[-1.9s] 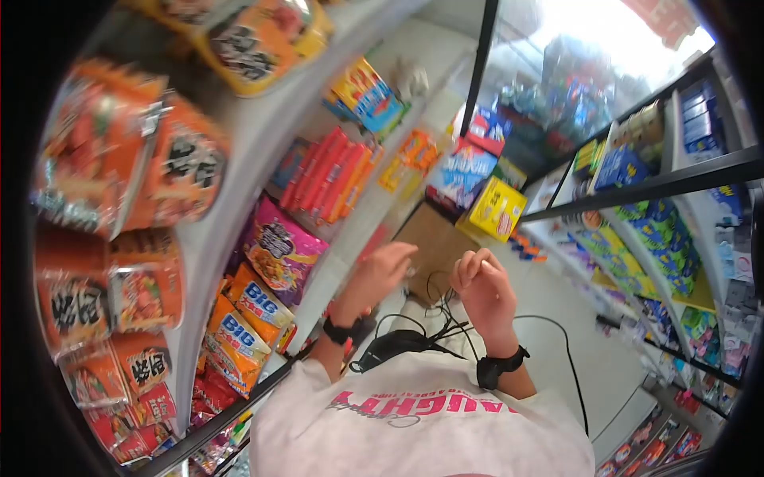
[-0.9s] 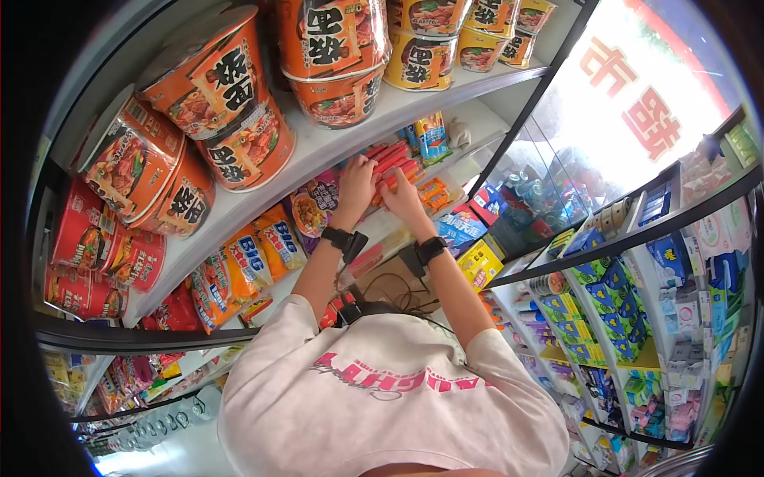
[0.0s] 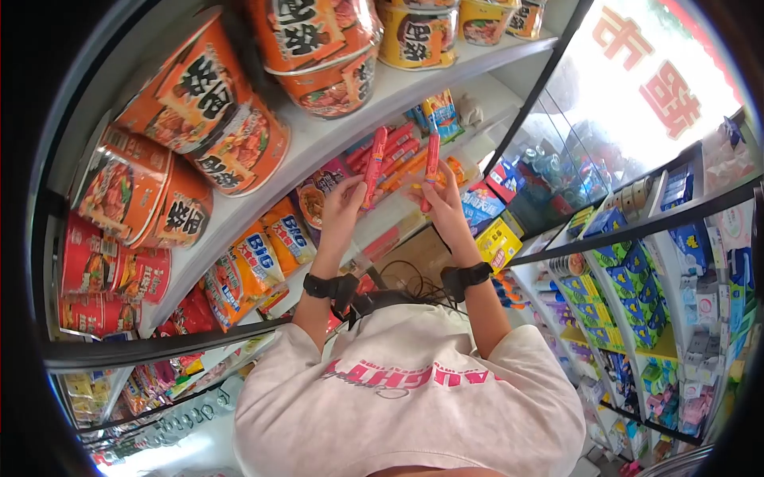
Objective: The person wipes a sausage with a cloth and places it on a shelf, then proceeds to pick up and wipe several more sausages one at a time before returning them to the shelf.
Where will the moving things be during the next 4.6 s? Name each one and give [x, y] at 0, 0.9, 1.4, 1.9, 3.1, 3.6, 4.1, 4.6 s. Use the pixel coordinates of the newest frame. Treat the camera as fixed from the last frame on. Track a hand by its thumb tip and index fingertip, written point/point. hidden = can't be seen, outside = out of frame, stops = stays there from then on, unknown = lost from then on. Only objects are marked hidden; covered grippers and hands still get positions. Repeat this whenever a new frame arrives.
red sausage stick: [374, 167] [407, 233] [401, 226] [381, 215] [358, 186] [373, 189] stops
red sausage stick: [430, 172] [440, 233] [424, 234] [411, 225] [390, 216] [394, 214] [377, 215] [367, 197]
left hand: [363, 186]/[366, 177] [403, 242]/[403, 238] [396, 232]/[399, 233] [379, 224]/[373, 217] [352, 192]/[348, 187] [387, 225]/[389, 210] [375, 219]/[373, 213] [367, 201]/[361, 198]
right hand: [427, 181]/[427, 166] [435, 231]/[437, 230] [418, 231]/[413, 228] [408, 228]/[409, 224] [388, 221]/[394, 218] [392, 215]/[398, 218] stops

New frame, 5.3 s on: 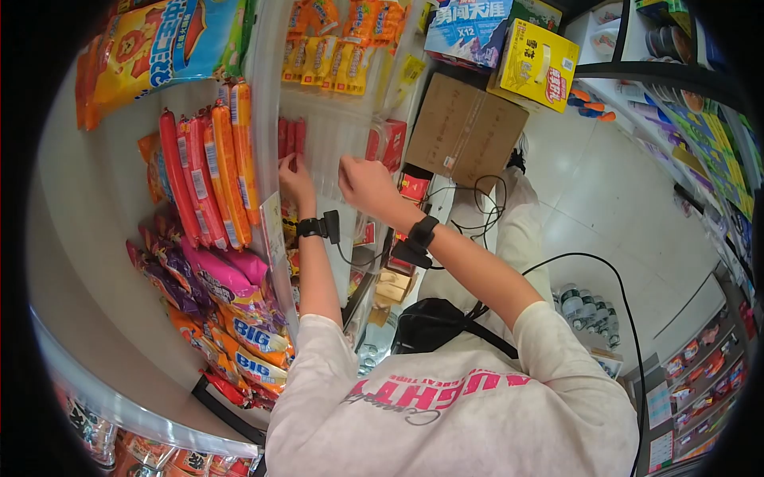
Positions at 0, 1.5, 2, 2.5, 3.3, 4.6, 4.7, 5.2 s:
red sausage stick: hidden hidden [153, 232] [156, 337] [206, 384] [326, 158] [321, 158] [303, 149]
red sausage stick: hidden hidden hidden hidden [142, 284] [386, 187] [360, 184] [326, 167]
left hand: [299, 155]/[293, 155] [287, 337]/[280, 322] [196, 242]/[180, 237] [189, 342]/[186, 333] [228, 390]/[224, 367] [334, 170]/[334, 166] [325, 171]/[323, 169] [307, 157]/[301, 159]
right hand: [344, 174]/[349, 170] [311, 208]/[317, 209] [244, 363]/[252, 347] [164, 291]/[168, 278] [153, 310]/[120, 257] [384, 194]/[392, 182] [358, 189]/[368, 179] [317, 172]/[327, 162]

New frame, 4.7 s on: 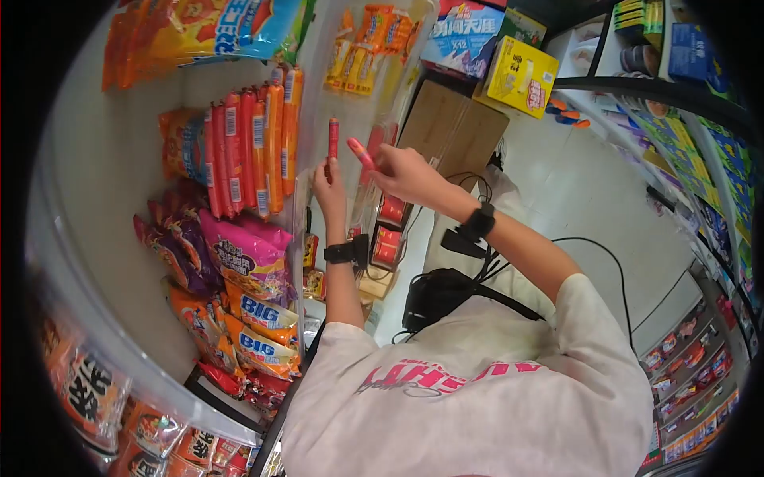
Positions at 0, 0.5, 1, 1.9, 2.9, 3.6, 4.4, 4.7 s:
red sausage stick: [333, 148] [311, 141] [306, 139] hidden [309, 140] stops
red sausage stick: [374, 169] [333, 158] [315, 146] stops
left hand: [334, 160]/[331, 159] [313, 149]/[306, 150] [303, 159]/[298, 155] [327, 153]/[308, 142] [312, 164]/[304, 157] [311, 156]/[304, 155] [316, 158]/[307, 155] [319, 160]/[309, 156]
right hand: [373, 173]/[380, 166] [325, 161]/[334, 154] [314, 161]/[319, 158] [474, 198]/[463, 192] [538, 196]/[524, 193] [535, 193]/[522, 191] [527, 195]/[516, 192] [526, 196]/[513, 192]

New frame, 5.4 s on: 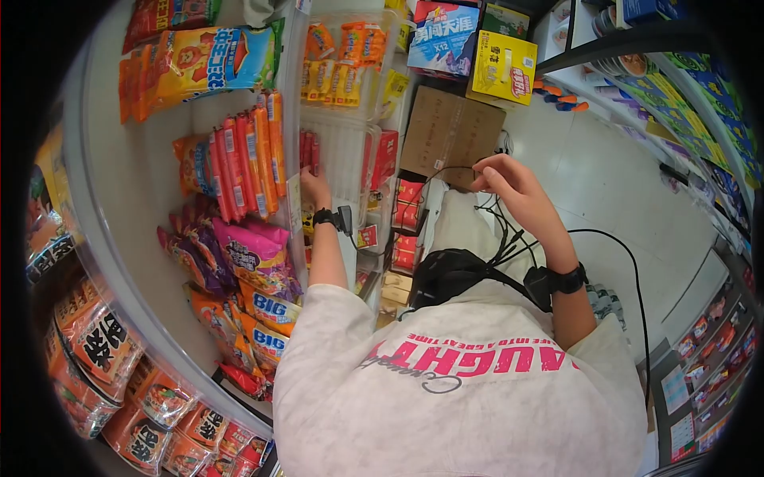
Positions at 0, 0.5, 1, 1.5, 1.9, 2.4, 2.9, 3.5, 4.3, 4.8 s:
red sausage stick: hidden hidden hidden hidden hidden [226, 170] [206, 210] [310, 308] [404, 199] [346, 170]
red sausage stick: hidden hidden hidden hidden hidden [203, 196] [178, 245] [263, 341] [387, 207] [345, 205]
red sausage stick: hidden hidden hidden hidden hidden [209, 172] [185, 206] [270, 271] [384, 187] [336, 201]
left hand: [320, 166]/[310, 167] [319, 169]/[311, 171] [323, 176]/[310, 173] [328, 230]/[328, 208] [239, 201]/[196, 203] [235, 176]/[198, 181] [223, 225]/[183, 223] [341, 324]/[298, 279] [381, 198]/[398, 200] [339, 203]/[352, 206]
right hand: [487, 171]/[478, 171] [483, 172]/[473, 172] [476, 172]/[468, 171] [436, 174]/[426, 173] [318, 236]/[319, 231] [319, 254]/[316, 238] [328, 238]/[330, 224] [296, 321]/[289, 281] [402, 177]/[404, 167] [366, 162]/[373, 162]

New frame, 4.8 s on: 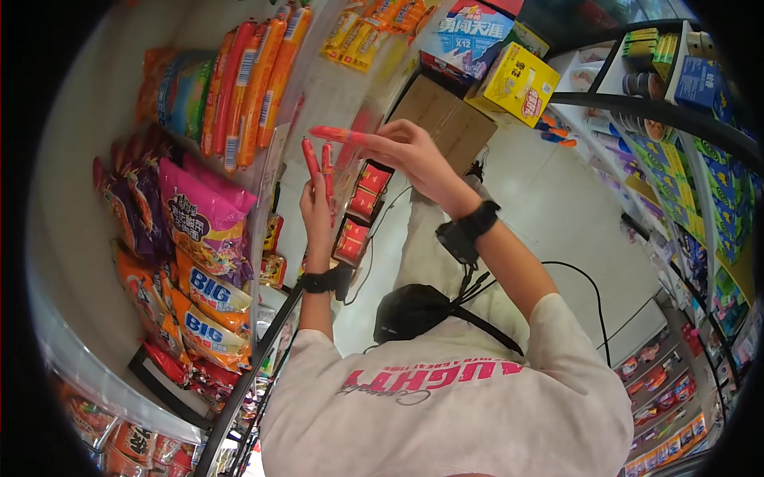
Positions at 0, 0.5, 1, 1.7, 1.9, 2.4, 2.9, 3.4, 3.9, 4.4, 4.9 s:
red sausage stick: [350, 137] [300, 130] [300, 121] [307, 119] stops
red sausage stick: [328, 179] [306, 202] [296, 201] [300, 173] [304, 147] [311, 128] [313, 130] [315, 123] stops
red sausage stick: [314, 172] [292, 196] [282, 204] [286, 178] [287, 176] [290, 172] [302, 158] [317, 137] [325, 124] hidden hidden
left hand: [318, 175]/[330, 182] [295, 201]/[305, 205] [283, 198]/[293, 209] [284, 168]/[292, 172] [276, 173]/[285, 176] [294, 177]/[290, 172] [299, 162]/[305, 162] [313, 149]/[308, 143] [320, 141]/[312, 139] [308, 151]/[301, 140] [296, 283]/[302, 265]
right hand: [375, 134]/[379, 137] [291, 140]/[299, 143] [291, 135]/[300, 138] [298, 141]/[305, 137] [315, 116]/[323, 111] [317, 109]/[320, 102] [315, 121]/[316, 111] [331, 118]/[335, 109] [340, 130]/[340, 123] [409, 158]/[404, 153] [352, 222]/[344, 208]

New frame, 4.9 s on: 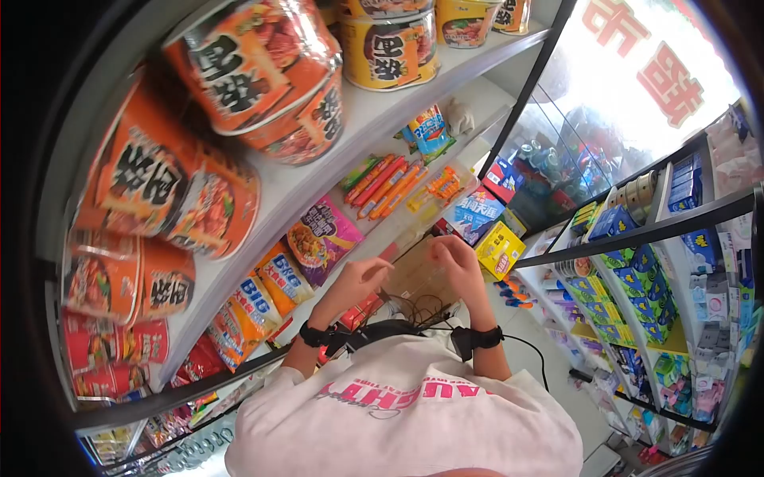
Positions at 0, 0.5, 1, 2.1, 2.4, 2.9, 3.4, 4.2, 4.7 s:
orange sausage stick: hidden hidden [374, 177] [375, 179] [377, 181] [463, 243] [432, 248] [375, 241] [375, 241]
orange sausage stick: hidden hidden [380, 179] [381, 180] [383, 182] [479, 235] [486, 248] [450, 260] [466, 264]
left hand: [385, 276]/[389, 270] [384, 196]/[374, 190] [389, 205]/[377, 188] [396, 203]/[381, 192] [395, 201]/[385, 189] [455, 250]/[449, 231] [429, 240]/[435, 251] [374, 245]/[370, 240] [371, 241]/[366, 241]
right hand: [438, 246]/[431, 245] [430, 252]/[421, 251] [449, 254]/[440, 255] [465, 257]/[453, 257] [460, 255]/[449, 254] [485, 233]/[482, 224] [497, 239]/[504, 232] [460, 252]/[458, 253] [477, 258]/[474, 260]

